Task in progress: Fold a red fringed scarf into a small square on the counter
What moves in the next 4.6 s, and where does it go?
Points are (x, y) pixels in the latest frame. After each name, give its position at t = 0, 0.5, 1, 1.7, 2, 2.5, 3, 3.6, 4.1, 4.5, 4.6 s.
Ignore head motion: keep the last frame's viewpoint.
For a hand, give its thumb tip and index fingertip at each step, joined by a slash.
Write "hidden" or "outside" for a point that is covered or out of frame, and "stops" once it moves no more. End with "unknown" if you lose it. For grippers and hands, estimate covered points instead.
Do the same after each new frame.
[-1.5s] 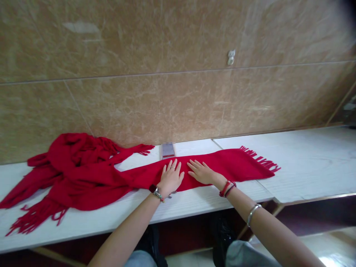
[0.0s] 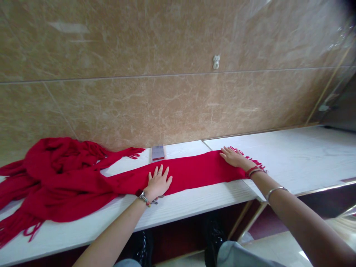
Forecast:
red fringed scarf: (139, 179) (139, 179) (139, 179) (133, 185) (140, 184) (163, 180) (141, 184) (137, 182) (145, 178) stops
right hand: (223, 156)/(219, 154) (182, 179)/(178, 172) (165, 179)/(164, 168) (148, 191)/(148, 178) (169, 182)/(167, 170) (188, 189)/(182, 176) (161, 190)/(150, 189) (162, 189)/(151, 179) (162, 180)/(155, 172) stops

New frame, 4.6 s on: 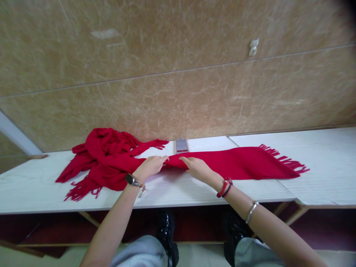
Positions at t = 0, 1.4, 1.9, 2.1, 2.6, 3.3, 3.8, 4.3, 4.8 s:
red fringed scarf: (174, 162) (178, 162) (173, 164) (170, 163) (164, 163) (157, 166) (157, 168) (152, 167) (149, 173)
left hand: (162, 163)/(167, 161) (166, 165)/(171, 166) (163, 165)/(166, 167) (161, 165)/(164, 166) (144, 161)/(147, 161) (144, 167)/(145, 168) (136, 170)/(139, 169) (119, 165)/(125, 166) (117, 177)/(124, 178)
right hand: (188, 169)/(180, 160) (191, 165)/(190, 166) (181, 170)/(177, 168) (178, 167)/(176, 169) (184, 164)/(180, 167) (171, 166)/(168, 168) (174, 165)/(172, 169) (168, 169)/(167, 171) (167, 182)/(157, 180)

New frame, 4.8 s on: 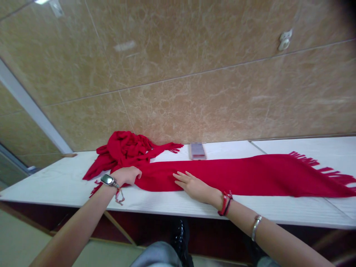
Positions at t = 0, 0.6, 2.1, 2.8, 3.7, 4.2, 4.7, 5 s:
red fringed scarf: (166, 176) (185, 172) (198, 179) (198, 175) (199, 166) (199, 169) (198, 169) (192, 175)
left hand: (135, 178)/(141, 179) (177, 177)/(182, 169) (197, 174)/(203, 168) (186, 178)/(195, 179) (199, 181)/(204, 174) (193, 183)/(200, 179) (193, 182)/(199, 178) (179, 175)/(176, 167)
right hand: (184, 187)/(174, 184) (191, 187)/(189, 187) (213, 189)/(203, 186) stops

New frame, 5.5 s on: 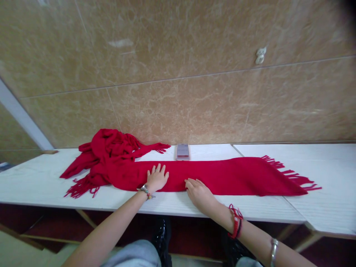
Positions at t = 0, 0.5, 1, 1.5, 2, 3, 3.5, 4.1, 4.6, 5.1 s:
red fringed scarf: (177, 175) (167, 167) (179, 175) (180, 168) (173, 169) (183, 176) (187, 172) stops
left hand: (168, 173)/(165, 167) (184, 174)/(188, 168) (174, 169)/(173, 162) (198, 183)/(210, 184) (201, 172)/(204, 169) (165, 175)/(160, 168) (178, 185)/(188, 184) (180, 181)/(182, 181) (176, 188)/(186, 188) (184, 195)/(190, 186)
right hand: (189, 189)/(184, 185) (189, 188)/(185, 187) (190, 189)/(186, 188) (205, 193)/(200, 195) (210, 181)/(205, 183) (220, 175)/(216, 168) (208, 188)/(197, 183) (199, 183)/(198, 184) (201, 189)/(200, 193) (204, 191)/(201, 194)

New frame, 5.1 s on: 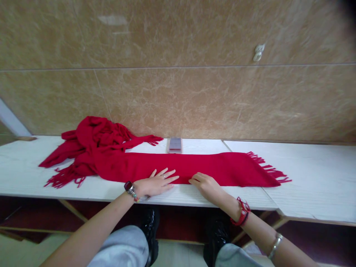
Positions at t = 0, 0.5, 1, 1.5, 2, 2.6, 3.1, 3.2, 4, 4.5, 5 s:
red fringed scarf: (178, 165) (178, 164) (183, 166) (181, 167) (174, 167) (171, 165) (172, 167) (173, 168) (177, 165) (194, 157) (237, 159)
left hand: (174, 186)/(180, 178) (179, 180)/(181, 169) (178, 174)/(179, 165) (174, 170)/(173, 161) (166, 170)/(167, 162) (167, 169)/(167, 161) (175, 157)/(177, 156) (176, 157)/(179, 156) (182, 155)/(183, 153) (196, 139)/(203, 137) (237, 136)/(245, 135)
right hand: (193, 183)/(190, 185) (195, 186)/(188, 177) (190, 179)/(186, 168) (194, 169)/(194, 159) (185, 175)/(182, 167) (179, 181)/(172, 177) (182, 176)/(180, 177) (184, 177)/(182, 177) (191, 177)/(188, 177) (219, 166)/(213, 166) (279, 163)/(270, 162)

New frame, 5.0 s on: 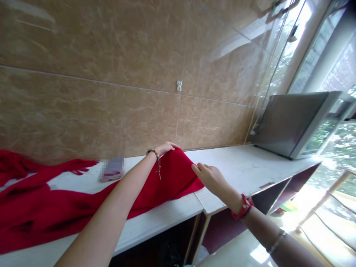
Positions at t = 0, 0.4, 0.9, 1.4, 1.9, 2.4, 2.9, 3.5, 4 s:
red fringed scarf: (166, 178) (170, 184) (165, 188) (151, 197) (108, 198) (99, 202) stops
left hand: (174, 152)/(180, 150) (182, 162)/(186, 162) (187, 173)/(189, 167) (179, 175)/(178, 167) (155, 198)/(154, 185) (151, 196)/(146, 183) (152, 202)/(146, 185) unknown
right hand: (199, 172)/(195, 172) (204, 182)/(198, 180) (205, 182)/(199, 174) (188, 171)/(186, 163) (175, 178)/(177, 171) (160, 179)/(161, 171) (182, 172)/(182, 167) (177, 173)/(174, 170) (182, 182)/(179, 176)

